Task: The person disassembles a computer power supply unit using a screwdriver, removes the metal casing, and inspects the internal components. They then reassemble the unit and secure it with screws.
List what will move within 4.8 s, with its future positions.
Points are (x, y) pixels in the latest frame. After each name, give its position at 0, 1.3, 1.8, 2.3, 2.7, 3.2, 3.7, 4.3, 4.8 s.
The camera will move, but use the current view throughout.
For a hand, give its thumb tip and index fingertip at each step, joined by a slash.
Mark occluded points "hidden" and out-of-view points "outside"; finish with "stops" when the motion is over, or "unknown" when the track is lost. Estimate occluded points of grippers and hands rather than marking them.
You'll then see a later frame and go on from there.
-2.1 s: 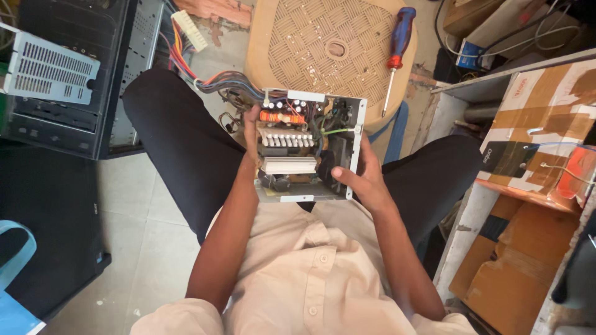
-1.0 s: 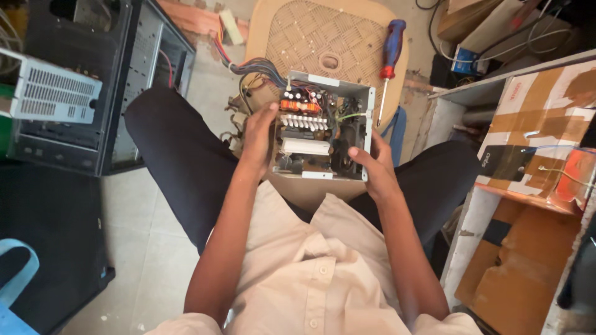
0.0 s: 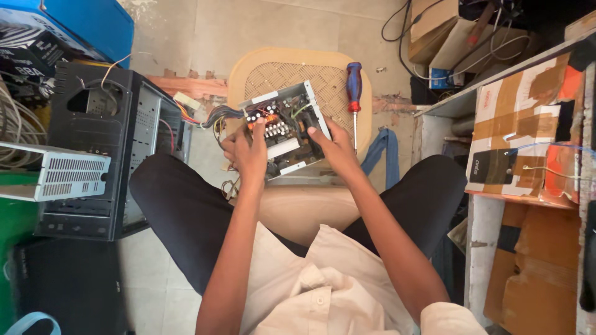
open power supply unit with cables: (284, 130) (287, 132) (286, 131) (287, 130) (286, 130) (282, 132) (285, 131) (285, 131) (295, 136)
blue and red screwdriver: (354, 100) (342, 68) (343, 72) (341, 74) (326, 89) (300, 114) (334, 89) (344, 82) (335, 74)
left hand: (261, 124)/(249, 123) (267, 126)/(247, 123) (267, 127)/(245, 123) (267, 126)/(245, 123) (267, 127)/(245, 123) (267, 127)/(246, 123) (265, 126)/(244, 121) (265, 127)/(245, 122) (266, 129)/(246, 137)
right hand: (312, 131)/(311, 119) (338, 62)/(365, 14) (341, 69)/(366, 26) (340, 70)/(363, 26) (323, 89)/(347, 47) (295, 119)/(305, 89) (328, 91)/(356, 60) (343, 79)/(373, 45) (326, 62)/(365, 37)

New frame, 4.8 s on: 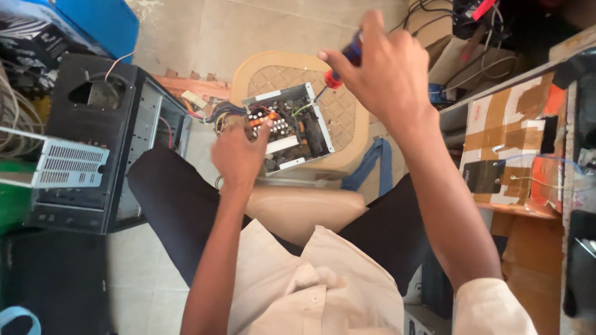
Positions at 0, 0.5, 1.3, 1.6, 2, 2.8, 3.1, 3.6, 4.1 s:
blue and red screwdriver: (339, 71) (336, 59) (329, 48) (334, 56) (328, 52) (340, 72) (330, 65) (341, 76) (339, 63)
left hand: (268, 125)/(248, 132) (337, 73)/(344, 49) (336, 80)/(333, 55) (345, 74)/(337, 36) (334, 76)/(330, 56) (344, 84)/(335, 74) (340, 75)/(334, 59) (345, 85)/(336, 81) (343, 79)/(337, 61)
right hand: (331, 58)/(369, 36) (336, 43)/(358, 26) (322, 48)/(341, 30) (332, 58)/(346, 40) (324, 54)/(333, 39) (352, 20)/(359, 51) (338, 14)/(331, 38) (352, 23)/(359, 54) (341, 50)/(367, 39)

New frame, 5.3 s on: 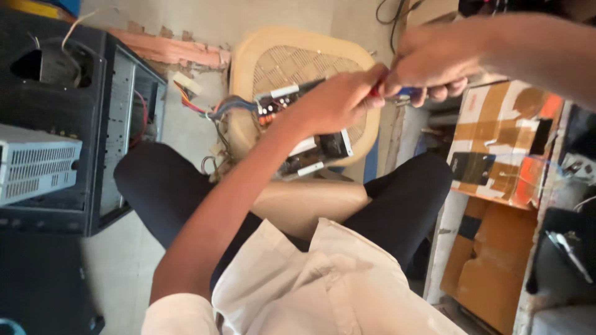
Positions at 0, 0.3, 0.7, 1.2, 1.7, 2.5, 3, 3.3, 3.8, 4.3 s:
blue and red screwdriver: (386, 91) (382, 95) (371, 99) (382, 99) (376, 97) (384, 93) (377, 81) (380, 95) (392, 92) (385, 92)
left hand: (380, 102)/(377, 88) (381, 109)/(382, 87) (383, 112)/(390, 92) (383, 113)/(386, 97) (376, 100)/(379, 91) (331, 101)/(337, 103) (332, 101)/(338, 101) (337, 104)/(343, 97) (338, 93)/(339, 98) (341, 101)/(351, 97)
right hand: (383, 90)/(397, 101) (410, 112)/(416, 103) (421, 109)/(399, 78) (413, 118)/(419, 102) (412, 112)/(404, 85) (405, 111)/(399, 102) (420, 89)/(378, 86) (411, 119)/(396, 95) (415, 112)/(405, 100) (433, 117)/(398, 92)

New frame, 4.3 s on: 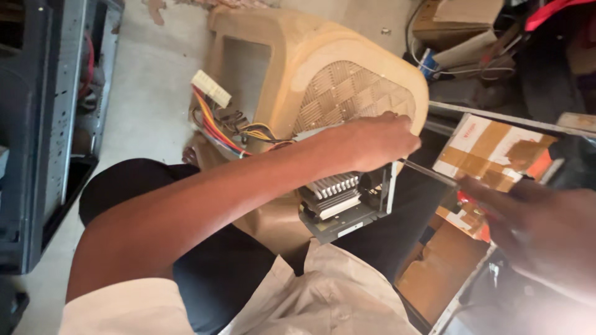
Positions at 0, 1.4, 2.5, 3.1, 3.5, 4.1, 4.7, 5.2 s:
open power supply unit with cables: (343, 186) (343, 187) (386, 243) (386, 243) (381, 246) (399, 300) (383, 261) (414, 265)
blue and red screwdriver: (466, 190) (456, 189) (446, 216) (458, 283) stops
left hand: (391, 155)/(400, 150) (382, 150)/(388, 150) (330, 275)/(328, 263) (298, 220)/(297, 220) (302, 227)/(306, 225) (336, 301)/(327, 285) (338, 261)/(318, 235) (358, 270)/(339, 252)
right hand: (496, 222)/(463, 175) (493, 211)/(458, 179) (409, 210)/(432, 191) (418, 265)/(443, 253) (346, 280)/(367, 273) (399, 252)/(395, 239) (404, 252)/(386, 244) (355, 262)/(349, 255)

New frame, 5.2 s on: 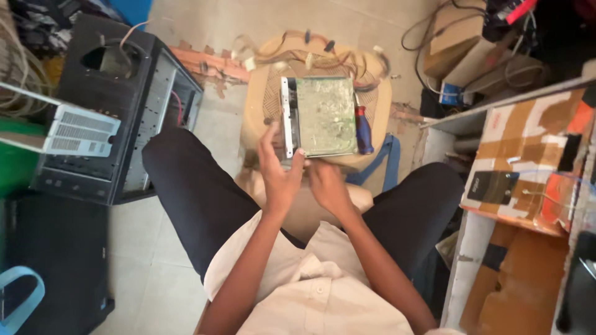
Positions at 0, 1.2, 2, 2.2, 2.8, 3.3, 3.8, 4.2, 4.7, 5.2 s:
open power supply unit with cables: (319, 116) (325, 115) (302, 104) (300, 101) (301, 104) (302, 97) (295, 88) (294, 84) (300, 83) (310, 89)
left hand: (297, 152)/(271, 127) (295, 145)/(286, 121) (265, 101)/(273, 80) (264, 102)/(273, 79) (267, 102)/(277, 79) (264, 89)/(260, 67) (306, 145)/(257, 88) (299, 145)/(262, 87) (302, 144)/(258, 87) (308, 143)/(261, 83)
right hand: (310, 165)/(310, 167) (353, 115)/(353, 106) (306, 83)/(298, 70) (301, 79)/(299, 71) (293, 70)/(309, 71) (301, 78)/(308, 68) (311, 139)/(274, 102) (315, 129)/(276, 97) (312, 133)/(283, 105) (348, 126)/(348, 113)

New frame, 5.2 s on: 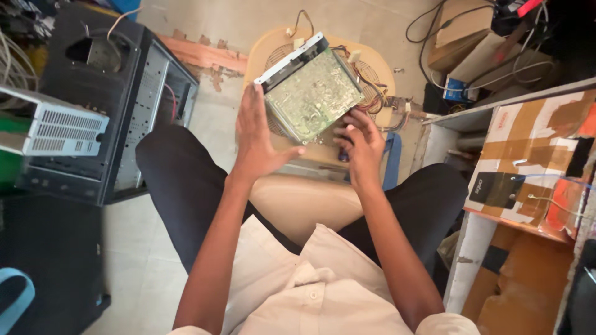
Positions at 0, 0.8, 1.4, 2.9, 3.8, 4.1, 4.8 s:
open power supply unit with cables: (309, 91) (314, 89) (315, 89) (299, 85) (298, 81) (303, 81) (274, 63)
left hand: (307, 148)/(254, 84) (324, 61)/(307, 61) (316, 46)/(303, 60) (285, 94)/(259, 91) (334, 126)/(260, 83) (324, 115)/(264, 79) (287, 88)/(226, 20)
right hand: (350, 128)/(350, 113) (344, 124)/(350, 103) (336, 136)/(354, 105) (314, 132)/(319, 136) (385, 126)/(348, 113) (406, 122)/(399, 122) outside

